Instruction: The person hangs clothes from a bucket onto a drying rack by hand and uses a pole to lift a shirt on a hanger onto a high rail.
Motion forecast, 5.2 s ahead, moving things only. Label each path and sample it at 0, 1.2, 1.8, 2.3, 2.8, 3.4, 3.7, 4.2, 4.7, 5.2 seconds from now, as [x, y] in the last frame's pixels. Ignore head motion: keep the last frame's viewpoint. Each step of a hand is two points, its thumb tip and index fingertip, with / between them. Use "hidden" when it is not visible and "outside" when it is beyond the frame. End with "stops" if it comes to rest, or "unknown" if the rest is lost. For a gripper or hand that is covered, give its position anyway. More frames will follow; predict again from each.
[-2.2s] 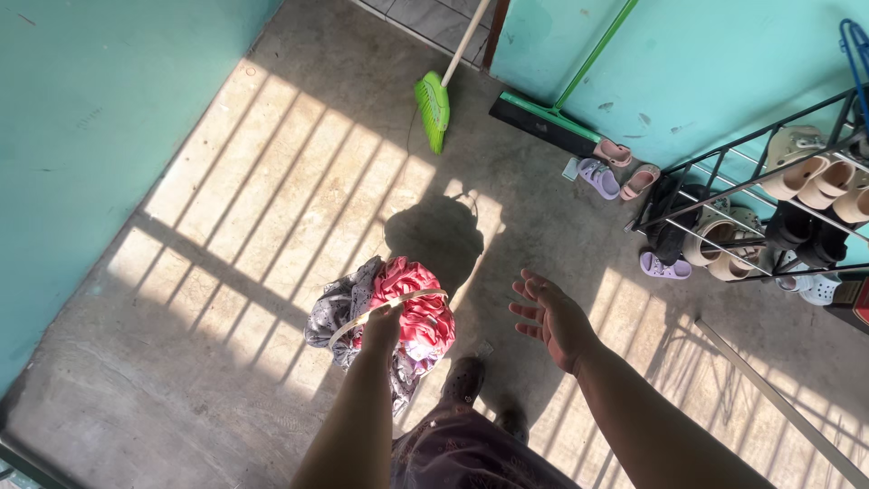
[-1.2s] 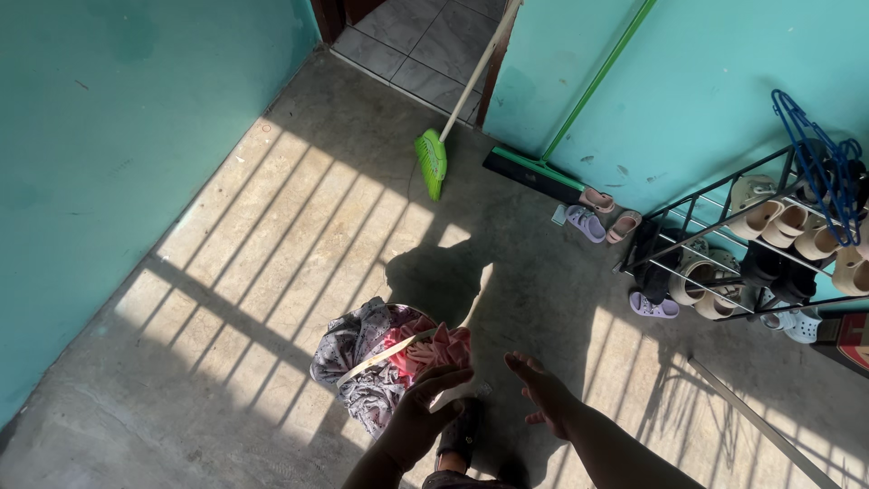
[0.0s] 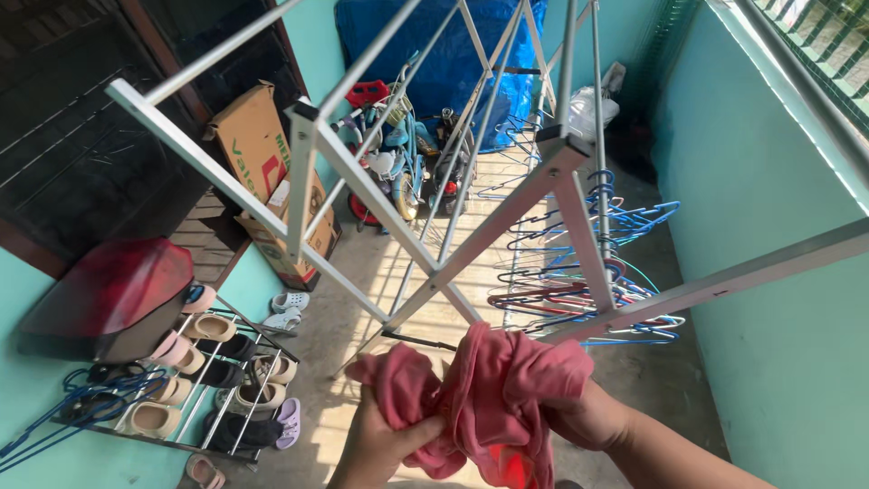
pink garment: [482, 397] [796, 234] [833, 210] [793, 145] outside [748, 14] outside [732, 2] outside outside
left hand: [434, 425]/[404, 358] [796, 267]/[779, 239] outside outside/[867, 85] [733, 73]/[715, 67] [765, 35]/[732, 42] [747, 22]/[731, 31] [728, 34]/[717, 40] [729, 20]/[726, 43] [745, 13]/[731, 21]
right hand: [522, 389]/[496, 370] [806, 217]/[784, 208] [811, 247]/[800, 226] [793, 104]/[801, 95] outside outside outside/[682, 22] outside outside outside

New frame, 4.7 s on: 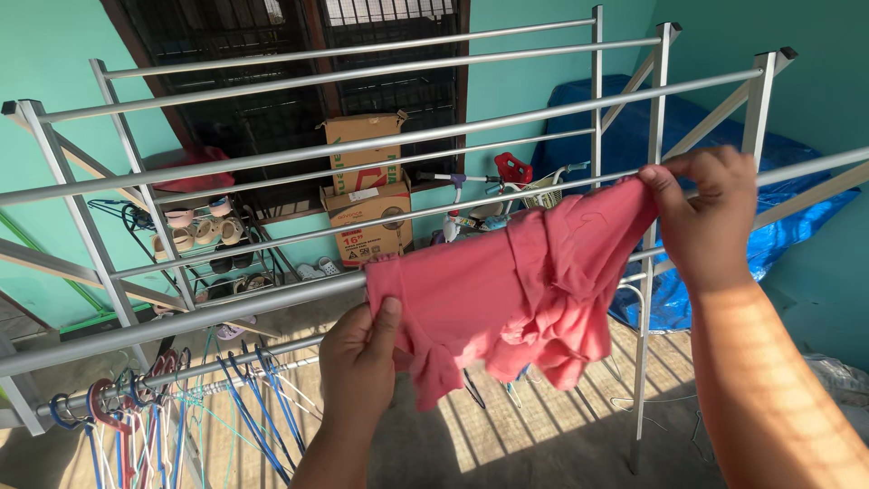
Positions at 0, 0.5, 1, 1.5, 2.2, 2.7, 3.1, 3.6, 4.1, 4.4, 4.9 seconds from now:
pink garment: [513, 288] [510, 304] [493, 314] [482, 319] [476, 332] [331, 378] [336, 313] [373, 331] [448, 307] [570, 285] [616, 245]
left hand: [388, 303]/[391, 335] [351, 301]/[350, 300] [372, 310]/[349, 306] [408, 335]/[405, 316] [437, 459]/[450, 446] [369, 427]/[386, 403] [326, 319]/[328, 325] [354, 320]/[357, 326] [436, 294]/[435, 288] [481, 313]/[467, 273] [475, 309]/[469, 282]
right hand: [651, 169]/[669, 179] [651, 220]/[632, 217] [667, 228]/[614, 216] [628, 257]/[601, 244] [635, 368]/[614, 353] [534, 367]/[517, 359] [440, 289]/[455, 286] [490, 253]/[510, 244] [540, 299]/[541, 284] [631, 259]/[628, 244] [582, 313]/[577, 306]

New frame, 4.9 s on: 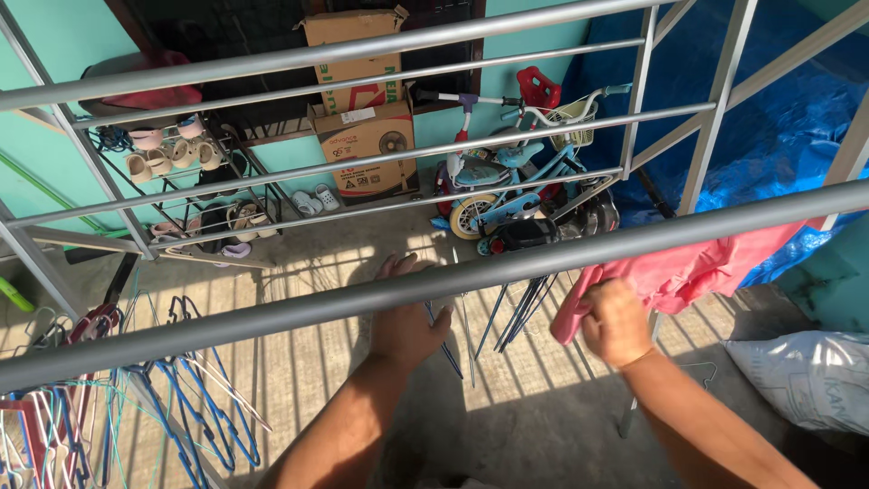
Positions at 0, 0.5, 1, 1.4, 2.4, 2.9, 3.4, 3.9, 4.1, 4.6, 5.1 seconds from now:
pink garment: [672, 276] [606, 311] stops
bunch of blue, black and white hangers: [509, 319] [509, 319] [509, 311] [424, 329] [320, 327] [330, 363] [364, 393] [310, 413] [217, 405] [160, 375] [197, 381]
small bunch of blue hangers: [204, 401] [204, 401] [204, 401] [204, 401] [204, 401] [204, 401] [204, 401] [109, 420] [120, 400] [65, 411] [65, 411]
left hand: [444, 311]/[438, 275] [448, 357]/[436, 323] [443, 332]/[407, 311] [416, 352]/[401, 341] [264, 465]/[262, 461] [235, 488]/[234, 475] [246, 406]/[240, 371] [167, 399]/[118, 364] [164, 396]/[147, 367] [152, 388]/[156, 359] [154, 397]/[150, 379]
right hand: [593, 313]/[588, 305] [583, 303]/[594, 290] [565, 319]/[578, 300] [468, 356]/[460, 331] [340, 302]/[386, 324] [372, 355]/[397, 344] [419, 411]/[435, 378] [284, 374]/[328, 346] [178, 391]/[236, 355] [179, 370]/[192, 355] [208, 374]/[212, 349]

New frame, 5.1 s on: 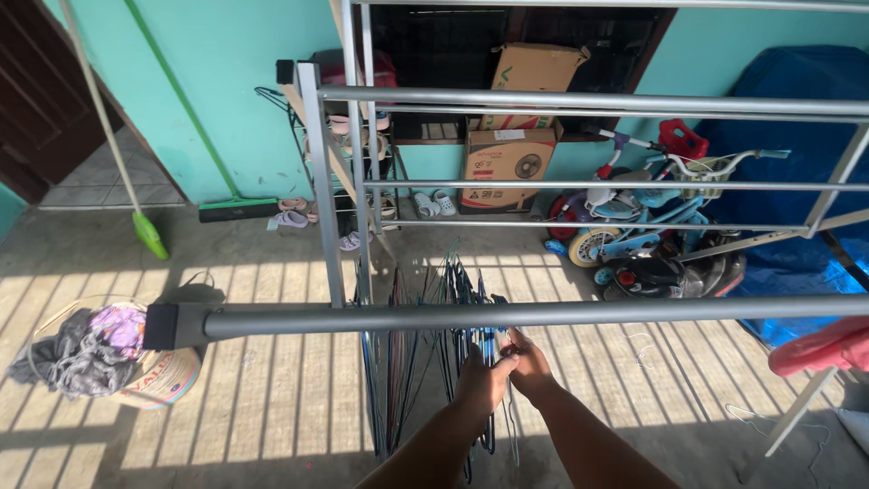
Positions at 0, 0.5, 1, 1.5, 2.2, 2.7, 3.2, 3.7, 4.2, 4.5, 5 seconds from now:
grey patterned garment: [71, 359] [71, 359] [71, 359] [71, 359] [76, 369] outside outside outside outside outside [83, 230]
left hand: [512, 360]/[479, 346] [332, 389]/[333, 374] [113, 407]/[125, 397] outside outside/[5, 364] [21, 375]/[10, 383] outside outside outside outside [127, 78]/[160, 65]
right hand: [507, 350]/[500, 330] [406, 402]/[392, 394] [144, 422]/[130, 377] [70, 343]/[81, 325] [117, 383]/[122, 379] [53, 354]/[54, 350] outside outside [113, 217]/[131, 216] [215, 345]/[229, 331] [473, 370]/[487, 364]

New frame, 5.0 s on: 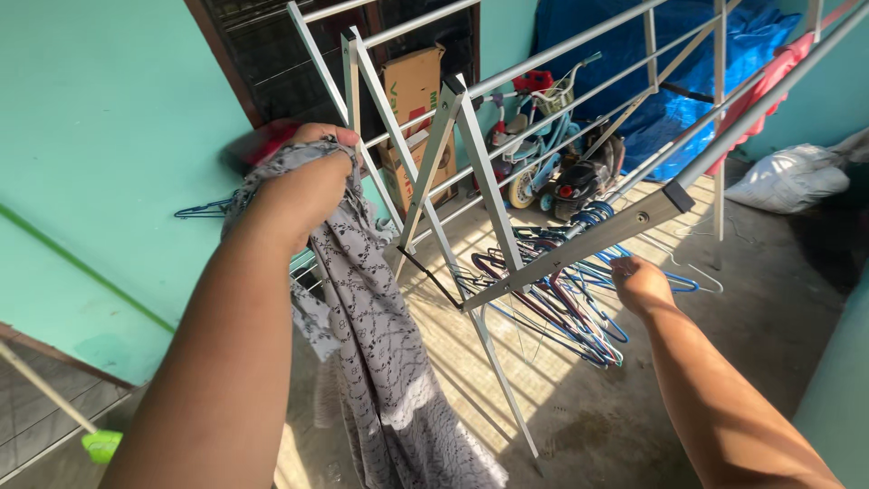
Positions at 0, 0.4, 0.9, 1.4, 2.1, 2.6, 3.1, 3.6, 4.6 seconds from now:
grey patterned garment: [373, 319] [406, 295] [431, 293] [433, 307] [423, 321] [443, 311] [470, 304] [459, 316] [453, 309]
blue plastic hanger: hidden hidden [572, 324] [563, 327] [570, 315] [619, 285] [635, 294] [580, 318] [558, 322]
left hand: [341, 161]/[354, 139] [339, 179]/[334, 107] [367, 168]/[366, 115] [378, 171]/[381, 124] [392, 186]/[395, 142] [404, 182]/[411, 137] [414, 180]/[428, 134] [412, 178]/[422, 134] [411, 185]/[420, 143]
right hand: [611, 274]/[612, 267] [572, 289]/[571, 277] [551, 311]/[561, 303] [547, 315]/[547, 308] [567, 305]/[574, 295] [639, 297]/[629, 288] [668, 307]/[664, 293] [614, 323]/[606, 308] [618, 277]/[618, 274]

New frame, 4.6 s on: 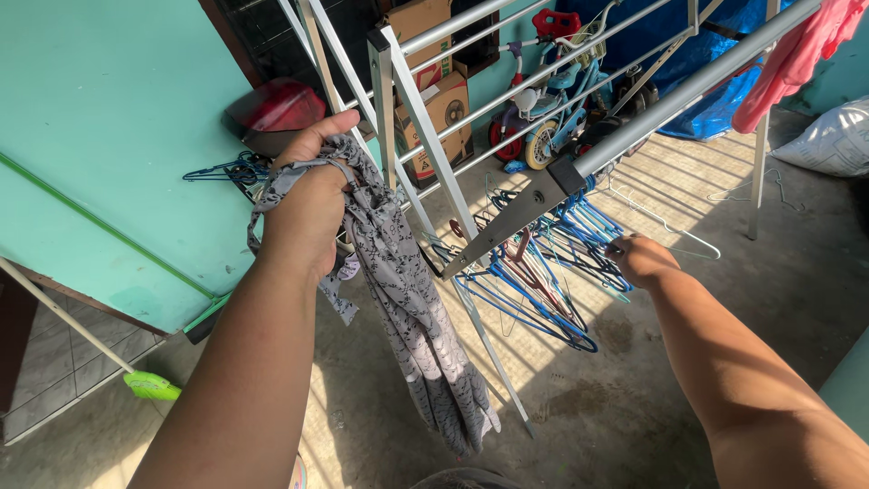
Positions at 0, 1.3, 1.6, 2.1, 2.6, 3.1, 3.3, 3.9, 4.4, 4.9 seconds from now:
grey patterned garment: [403, 292] [370, 292] [360, 292] [230, 335] [150, 282] [99, 360] [106, 362] [9, 340] [47, 362] outside
blue plastic hanger: [597, 242] [755, 266] [679, 341] [240, 81] outside [178, 127] [194, 210] outside outside outside
left hand: [349, 162]/[357, 114] [318, 107]/[325, 107] [266, 125]/[270, 99] [169, 157]/[132, 126] [2, 278]/[5, 195] [9, 228]/outside outside outside outside outside
right hand: [608, 251]/[610, 248] [809, 317]/[797, 320] [714, 390]/[714, 413] [297, 253]/[311, 220] [224, 117]/[224, 113] [263, 185]/[256, 188] [271, 225]/[276, 225] [64, 220]/[13, 203] [131, 278]/[149, 261] outside

